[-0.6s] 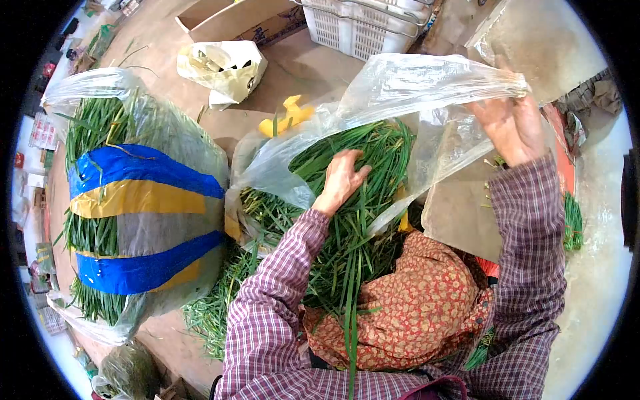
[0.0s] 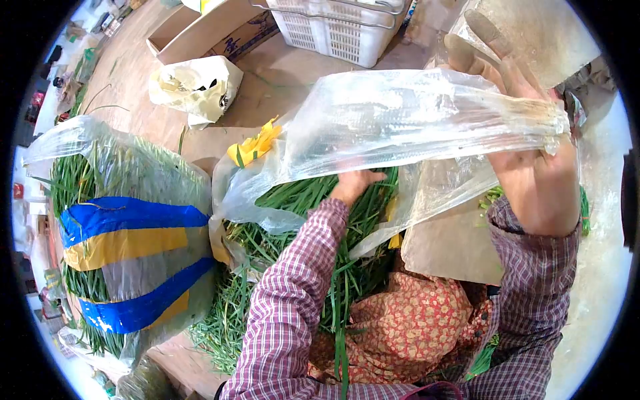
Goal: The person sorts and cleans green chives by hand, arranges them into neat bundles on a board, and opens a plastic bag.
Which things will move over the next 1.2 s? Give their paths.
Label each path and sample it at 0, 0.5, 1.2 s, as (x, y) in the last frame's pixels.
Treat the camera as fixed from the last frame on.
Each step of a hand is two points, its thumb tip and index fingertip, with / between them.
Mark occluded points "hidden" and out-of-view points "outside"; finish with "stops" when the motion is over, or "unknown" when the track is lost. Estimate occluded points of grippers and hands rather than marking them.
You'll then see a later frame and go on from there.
clear plastic bag: (390, 125) (400, 137) (392, 141)
left hand: (385, 182)/(368, 136) (379, 180)/(374, 159) (344, 165)/(344, 155)
right hand: (530, 93)/(489, 57) (498, 157)/(500, 116) (512, 151)/(512, 112)

